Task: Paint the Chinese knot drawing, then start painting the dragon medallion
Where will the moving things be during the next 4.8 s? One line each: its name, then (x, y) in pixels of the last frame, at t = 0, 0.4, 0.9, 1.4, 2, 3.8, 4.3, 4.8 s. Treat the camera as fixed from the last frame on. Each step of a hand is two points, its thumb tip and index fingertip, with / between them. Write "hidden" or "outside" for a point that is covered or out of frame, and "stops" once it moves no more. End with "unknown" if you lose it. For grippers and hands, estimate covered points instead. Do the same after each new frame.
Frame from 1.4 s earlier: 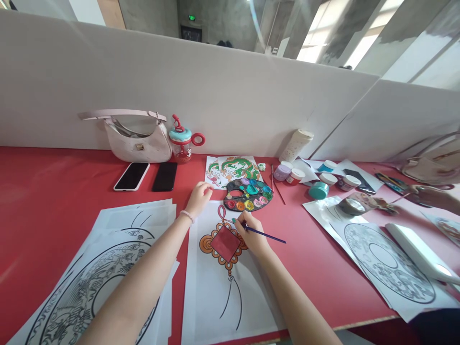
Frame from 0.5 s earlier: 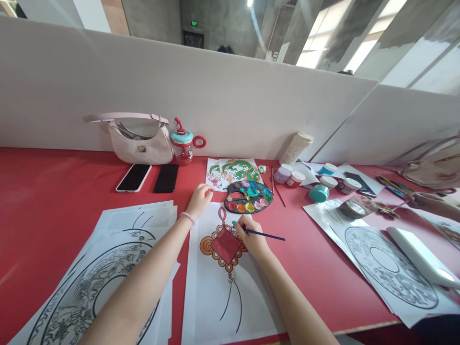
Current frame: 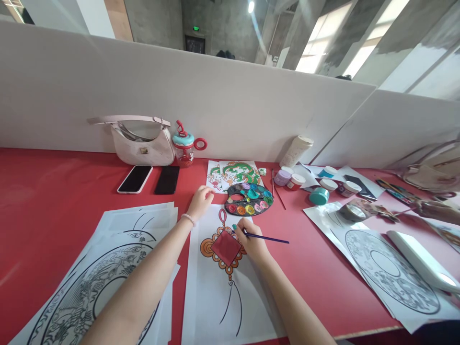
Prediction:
dark blue paintbrush: (260, 237) (253, 239) (255, 238) (256, 240) (261, 238) hidden (382, 209) (385, 188)

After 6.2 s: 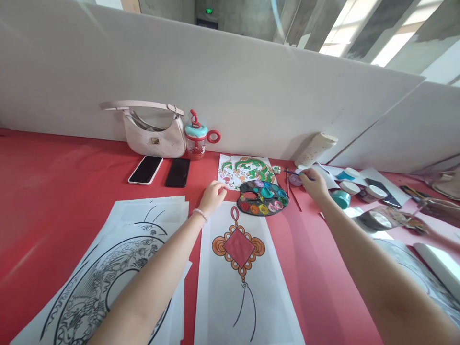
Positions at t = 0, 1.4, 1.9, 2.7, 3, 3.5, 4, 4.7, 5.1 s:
dark blue paintbrush: (300, 174) (302, 213) (302, 213) (294, 220) (290, 220) stops
right hand: (300, 175)/(300, 175) (314, 204)/(305, 214) (311, 206)/(301, 215) (297, 211)/(292, 224) (293, 213)/(289, 226) (289, 214)/(288, 229) (288, 215)/(288, 228) (290, 215)/(288, 222) (288, 216)/(286, 224)

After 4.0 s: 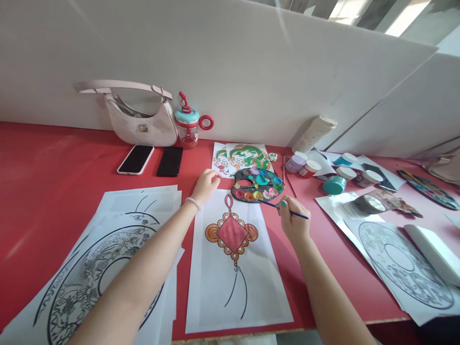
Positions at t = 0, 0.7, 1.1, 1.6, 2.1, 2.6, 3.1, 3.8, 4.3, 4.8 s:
dark blue paintbrush: (281, 209) (282, 206) (279, 207) (290, 197) (283, 237) (268, 238) (266, 240) (268, 236) (265, 239) (265, 242)
right hand: (281, 201)/(280, 214) (283, 201)/(281, 208) (281, 202)/(279, 210) (307, 202)/(290, 198) (264, 227)/(274, 238) (255, 226)/(262, 239) (252, 227)/(259, 240) (258, 228)/(258, 227) (254, 230)/(256, 232) (255, 233)/(260, 237)

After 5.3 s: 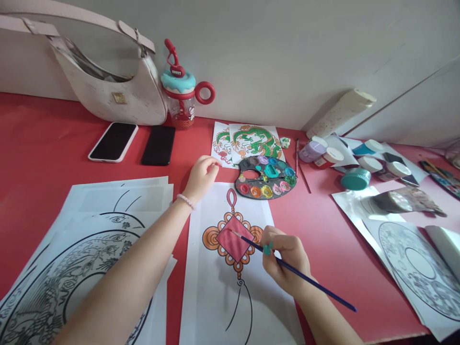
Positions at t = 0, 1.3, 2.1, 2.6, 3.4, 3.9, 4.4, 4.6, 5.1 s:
dark blue paintbrush: (287, 265) (285, 266) (283, 265) (286, 265) (291, 263) (287, 279) (290, 271) (288, 272) (292, 273)
right hand: (264, 245)/(277, 259) (264, 247)/(273, 258) (263, 249)/(275, 260) (262, 245)/(277, 260) (267, 244)/(283, 259) (264, 258)/(276, 274) (266, 249)/(280, 267) (264, 251)/(274, 267) (266, 250)/(281, 267)

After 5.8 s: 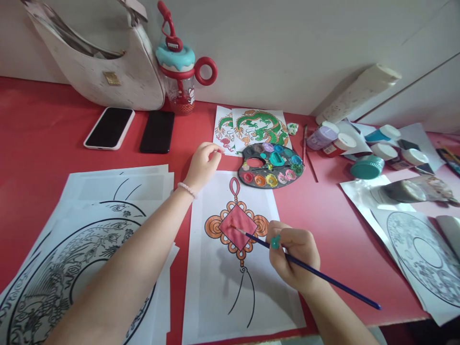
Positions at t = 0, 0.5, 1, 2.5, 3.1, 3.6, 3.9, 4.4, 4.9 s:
dark blue paintbrush: (298, 263) (302, 268) (314, 276) (312, 256) (303, 252) (307, 250) (308, 250) (307, 258) (307, 258)
right hand: (272, 239)/(285, 255) (271, 246)/(284, 260) (283, 249)/(294, 265) (281, 231)/(295, 248) (276, 228)/(289, 249) (277, 226)/(289, 243) (279, 227)/(290, 244) (279, 232)/(294, 253) (280, 233)/(291, 249)

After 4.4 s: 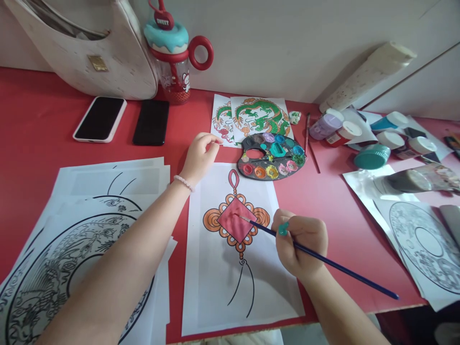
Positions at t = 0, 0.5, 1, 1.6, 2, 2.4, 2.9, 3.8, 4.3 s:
dark blue paintbrush: (309, 251) (309, 250) (311, 251) (315, 248) (317, 253) (317, 259) (323, 254) (317, 261) (329, 266)
right hand: (279, 224)/(295, 246) (281, 225)/(292, 242) (283, 225)/(293, 241) (286, 223)/(296, 236) (284, 227)/(292, 236) (284, 231)/(290, 242) (287, 228)/(300, 242) (282, 234)/(288, 243) (289, 235)/(296, 248)

